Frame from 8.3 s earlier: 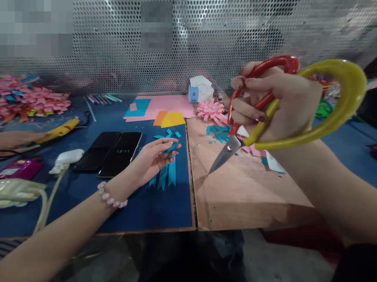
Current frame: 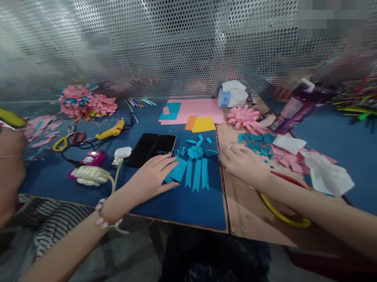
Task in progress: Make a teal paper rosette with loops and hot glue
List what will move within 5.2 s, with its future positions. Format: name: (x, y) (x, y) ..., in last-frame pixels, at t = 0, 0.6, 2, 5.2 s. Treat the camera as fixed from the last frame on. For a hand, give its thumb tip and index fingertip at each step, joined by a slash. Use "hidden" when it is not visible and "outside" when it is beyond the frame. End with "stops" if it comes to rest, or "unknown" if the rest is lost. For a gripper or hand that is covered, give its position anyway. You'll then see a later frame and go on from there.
yellow hot glue gun: (112, 131) (112, 131) (112, 131) (176, 77)
teal paper strip: (211, 153) (187, 192) (170, 187) (170, 187)
left hand: (179, 184)/(181, 162) (165, 185)/(172, 167) (167, 188)/(173, 165) (174, 101)/(173, 103)
right hand: (230, 157)/(227, 157) (201, 195)/(198, 193) (181, 204)/(175, 191) (173, 90)/(169, 93)

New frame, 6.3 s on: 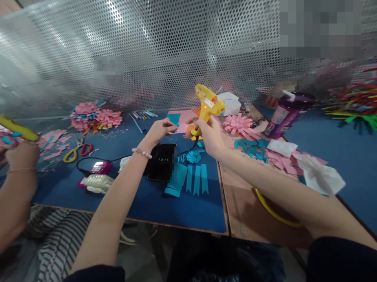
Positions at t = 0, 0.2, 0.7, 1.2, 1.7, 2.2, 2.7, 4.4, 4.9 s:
yellow hot glue gun: (207, 105) (199, 114) (188, 131) (187, 132) (188, 132) (188, 133) (188, 133) (185, 108) (154, 123)
small teal paper loop: (175, 125) (166, 122) (163, 119) (165, 119) (165, 121) (165, 121) (165, 122) (144, 113) (131, 109)
left hand: (178, 129)/(177, 129) (165, 122)/(165, 120) (162, 119)/(161, 118) (167, 120)/(165, 119) (167, 120)/(166, 120) (168, 120)/(166, 120) (168, 120)/(166, 120) (144, 109)/(145, 110) (127, 103)/(130, 103)
right hand: (194, 120)/(194, 117) (188, 124)/(187, 124) (180, 142)/(179, 144) (181, 144)/(181, 148) (182, 146)/(183, 149) (182, 147)/(183, 150) (182, 148)/(183, 150) (175, 123)/(178, 117) unknown

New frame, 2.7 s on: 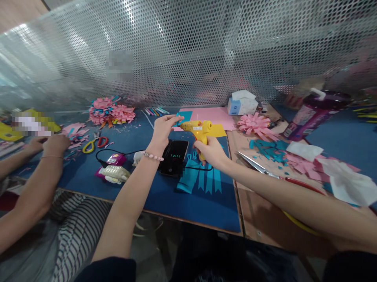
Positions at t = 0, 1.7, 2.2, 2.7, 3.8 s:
yellow hot glue gun: (200, 131) (198, 106) (166, 120) (135, 133) (135, 133)
small teal paper loop: (179, 118) (160, 108) (148, 104) (160, 107) (203, 152)
left hand: (183, 117)/(180, 117) (161, 105)/(161, 106) (145, 98)/(148, 98) (160, 106)/(161, 105) (207, 154)/(200, 151)
right hand: (196, 145)/(197, 148) (189, 119)/(192, 114) unknown

